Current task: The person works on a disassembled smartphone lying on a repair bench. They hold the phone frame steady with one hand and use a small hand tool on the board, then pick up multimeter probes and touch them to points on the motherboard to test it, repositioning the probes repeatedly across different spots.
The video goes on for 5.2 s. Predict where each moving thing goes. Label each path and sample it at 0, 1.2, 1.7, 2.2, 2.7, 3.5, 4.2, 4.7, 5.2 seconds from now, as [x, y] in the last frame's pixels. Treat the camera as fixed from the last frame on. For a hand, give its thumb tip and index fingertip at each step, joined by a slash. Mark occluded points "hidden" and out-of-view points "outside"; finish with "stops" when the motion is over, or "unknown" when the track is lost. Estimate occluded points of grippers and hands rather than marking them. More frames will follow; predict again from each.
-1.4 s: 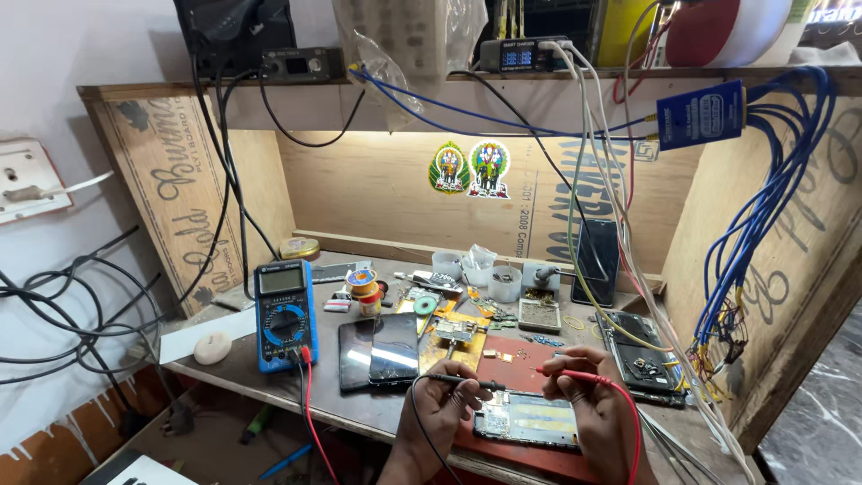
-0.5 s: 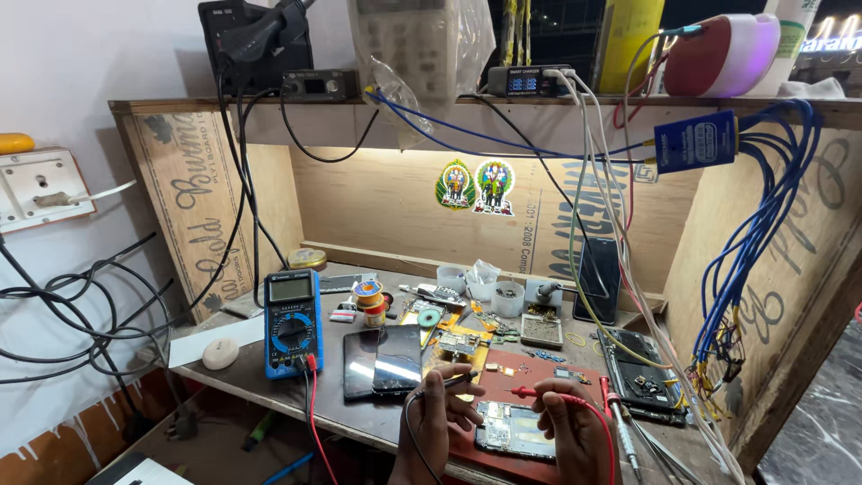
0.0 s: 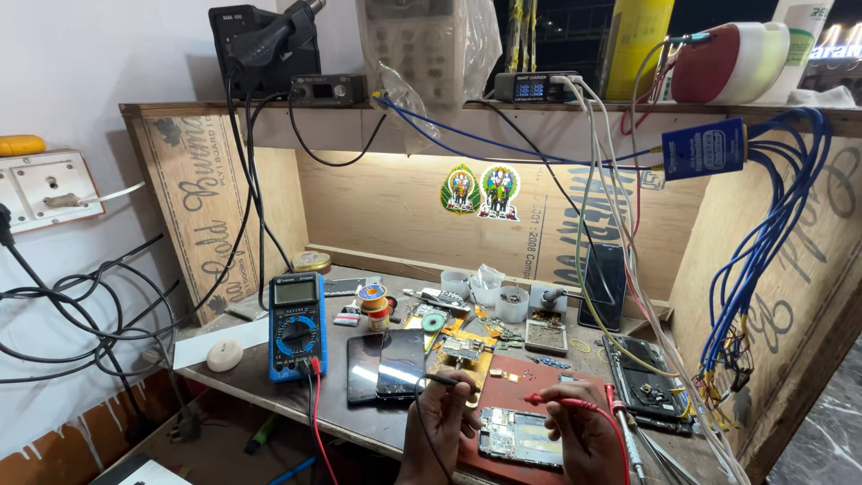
black multimeter probe: [450, 383] [471, 401] [473, 401] [474, 402] [483, 400] [474, 396] [484, 396] stops
red multimeter probe: [550, 400] [540, 423] [542, 423] [542, 424] [542, 422] [538, 424] stops
left hand: [466, 382]/[474, 385] [495, 409]/[493, 429] [497, 411]/[493, 430] [497, 412]/[494, 430] [505, 416]/[497, 419] [495, 418]/[499, 408] [497, 420]/[498, 422] stops
right hand: [556, 402]/[547, 397] [540, 404]/[538, 414] [542, 408]/[536, 414] [542, 409]/[539, 416] [542, 408]/[538, 416] stops

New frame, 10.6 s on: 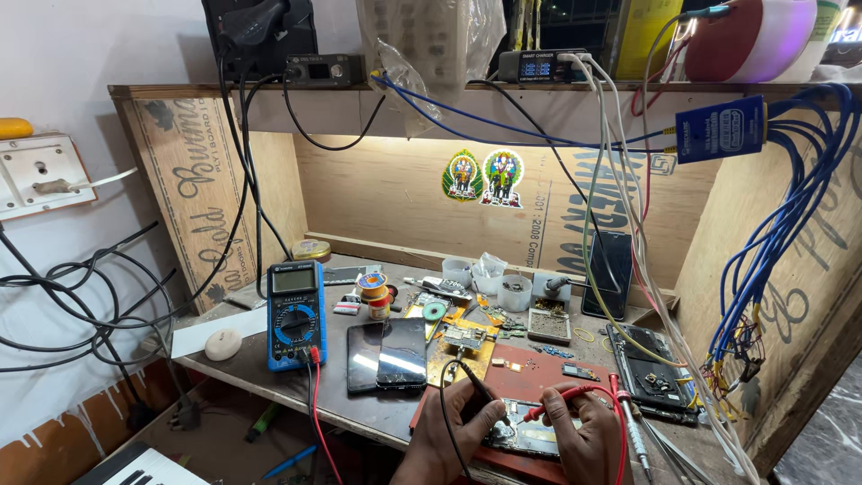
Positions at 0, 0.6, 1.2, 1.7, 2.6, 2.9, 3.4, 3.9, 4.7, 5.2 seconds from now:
left hand: [501, 402]/[494, 407] [503, 403]/[497, 407] [503, 405]/[496, 408] [502, 404]/[497, 409] [502, 403]/[494, 408] [501, 405]/[494, 408] [488, 386]/[482, 392] [480, 386]/[474, 387] [482, 391]/[476, 386] [483, 393]/[477, 387]
right hand: [550, 390]/[544, 402] [550, 390]/[546, 402] [547, 392]/[544, 403] [543, 393]/[542, 404] [545, 393]/[541, 406] [544, 395]/[543, 404] [550, 390]/[546, 395] [536, 402]/[529, 402] stops

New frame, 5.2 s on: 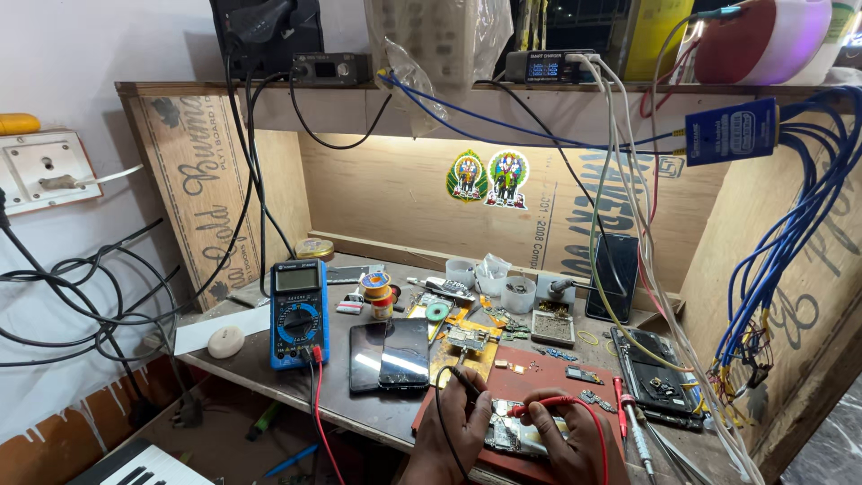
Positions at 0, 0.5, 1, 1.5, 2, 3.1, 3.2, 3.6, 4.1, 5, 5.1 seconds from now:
black multimeter probe: [469, 387] [469, 386] [470, 386] [473, 388] [473, 389] [445, 388] [447, 392] stops
left hand: [485, 395]/[479, 389] [484, 395]/[478, 390] [486, 396]/[480, 392] [491, 398]/[484, 395] [491, 399]/[485, 397] [467, 391]/[461, 397] stops

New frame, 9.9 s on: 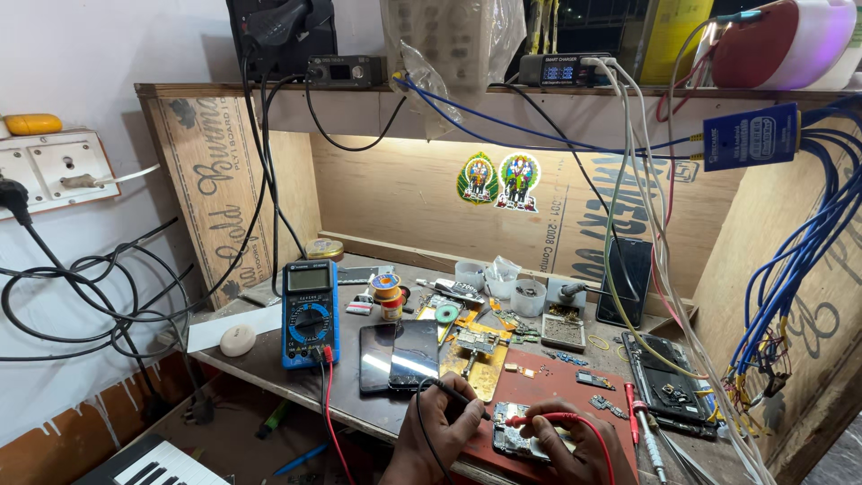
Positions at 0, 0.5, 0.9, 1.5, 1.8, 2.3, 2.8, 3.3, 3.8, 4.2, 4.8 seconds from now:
right hand: [538, 418]/[527, 418] [551, 420]/[542, 426] [547, 424]/[537, 431] [548, 421]/[537, 429] [546, 420]/[538, 428] [555, 405]/[546, 407] [545, 407]/[542, 398] [544, 411]/[540, 403] stops

